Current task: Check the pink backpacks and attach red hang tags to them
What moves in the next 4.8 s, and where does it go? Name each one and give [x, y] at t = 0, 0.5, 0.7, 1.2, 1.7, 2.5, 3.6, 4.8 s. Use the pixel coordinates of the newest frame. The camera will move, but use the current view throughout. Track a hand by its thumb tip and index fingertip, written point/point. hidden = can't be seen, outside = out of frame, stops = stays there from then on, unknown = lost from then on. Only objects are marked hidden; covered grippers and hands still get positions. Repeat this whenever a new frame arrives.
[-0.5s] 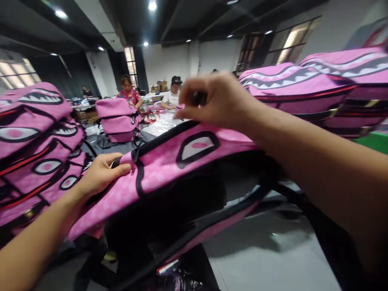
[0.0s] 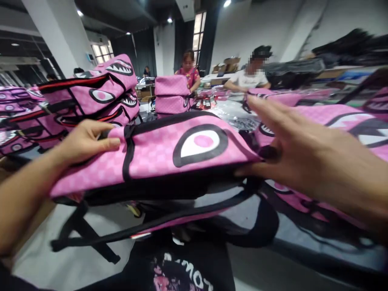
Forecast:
pink shark backpack: [164, 162] [171, 203] [176, 194] [185, 187] [190, 176] [193, 183] [185, 172] [186, 174]
green-handled tool: [252, 198] [211, 235] [212, 231] [194, 182] [208, 193] [233, 202] [227, 179] [228, 180]
right hand: [235, 164]/[234, 111] [196, 228]/[196, 228] [202, 224]/[203, 226] [203, 163]/[196, 169] [207, 178]/[205, 184] [222, 190]/[223, 189] [215, 173]/[216, 179] [214, 174]/[216, 179]

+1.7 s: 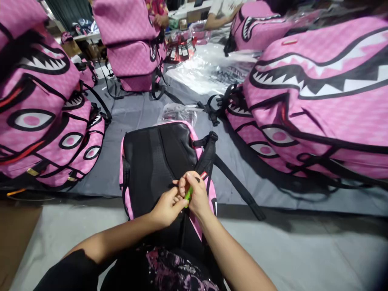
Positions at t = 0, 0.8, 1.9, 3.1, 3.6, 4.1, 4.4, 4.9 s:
pink shark backpack: [165, 174] [171, 180] [160, 167] [161, 168] [158, 183] [175, 222] [183, 213] [189, 209]
green-handled tool: [189, 194] [219, 193] [211, 165] [212, 166] [204, 185] [190, 208] [194, 220] [204, 193]
left hand: [187, 203]/[187, 199] [185, 145]/[176, 137] [187, 166]/[185, 165] [186, 167]/[184, 164] [177, 172]/[171, 160] [160, 181]/[159, 175] [169, 163]/[180, 140] [174, 172]/[194, 144]
right hand: [186, 174]/[184, 180] [206, 181]/[207, 176] [196, 160]/[197, 165] [195, 160]/[198, 165] [189, 174]/[189, 161] [180, 187]/[170, 186] [186, 199]/[178, 199] [191, 189]/[191, 176]

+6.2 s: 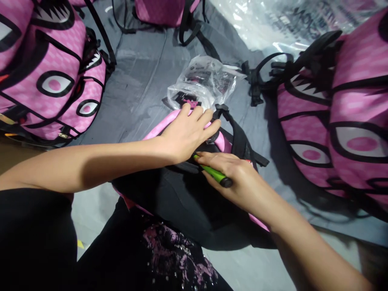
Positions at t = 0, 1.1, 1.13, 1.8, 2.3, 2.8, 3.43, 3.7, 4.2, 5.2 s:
pink shark backpack: [194, 190] [196, 199] [197, 201] [196, 210] [186, 201] [183, 198] [182, 195] [169, 194] [174, 166] [168, 186]
green-handled tool: [213, 171] [215, 187] [212, 188] [190, 181] [170, 167] [172, 168] [174, 165] [225, 170] [194, 102] [249, 86]
left hand: [197, 145]/[219, 122] [164, 157]/[208, 121] [159, 159]/[204, 121] [144, 148]/[178, 114] [150, 140]/[170, 109] [150, 139]/[170, 111] [151, 140]/[170, 111] [139, 145]/[163, 115] [137, 142]/[161, 114] [147, 138]/[161, 109]
right hand: [210, 170]/[197, 165] [203, 182]/[194, 171] [201, 183]/[193, 172] [180, 180]/[172, 170] [164, 166]/[161, 158] [161, 162]/[161, 156] [161, 161]/[161, 156] [210, 146]/[202, 138] [194, 105]/[195, 101] [215, 90]/[213, 89]

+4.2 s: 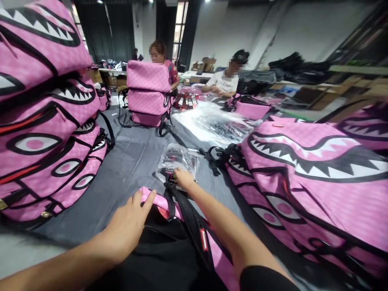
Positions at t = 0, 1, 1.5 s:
pink shark backpack: [167, 247] [162, 277] outside
green-handled tool: [174, 175] [204, 181] [181, 225]
small black and pink label: hidden [182, 173] [161, 221]
left hand: [132, 221]/[153, 192] [141, 215]/[153, 188] [140, 221]/[149, 194]
right hand: [174, 178]/[174, 174] [187, 181]/[186, 179] [170, 229]/[167, 229]

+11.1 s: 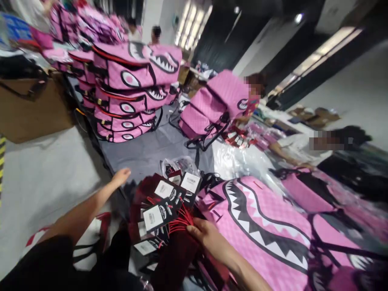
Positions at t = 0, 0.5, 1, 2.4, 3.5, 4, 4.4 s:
clear plastic bag of labels: [177, 168] [178, 163] [151, 145] stops
bunch of red hang tags: [169, 220] [176, 190] [178, 167] [173, 169] [170, 167] stops
single red hang tag: hidden hidden hidden [173, 201] [174, 219] [171, 208] [176, 223]
left hand: [139, 174]/[137, 174] [166, 151]/[166, 153] [142, 140]/[144, 135] [180, 173]/[178, 169] [144, 170]/[141, 167] [171, 212]/[172, 216] [170, 221]/[171, 224]
right hand: [185, 230]/[188, 237] [192, 190]/[194, 195] [182, 157]/[184, 161] [189, 168]/[190, 168] [163, 208]/[162, 208] [169, 212]/[167, 215] [183, 238]/[186, 240]

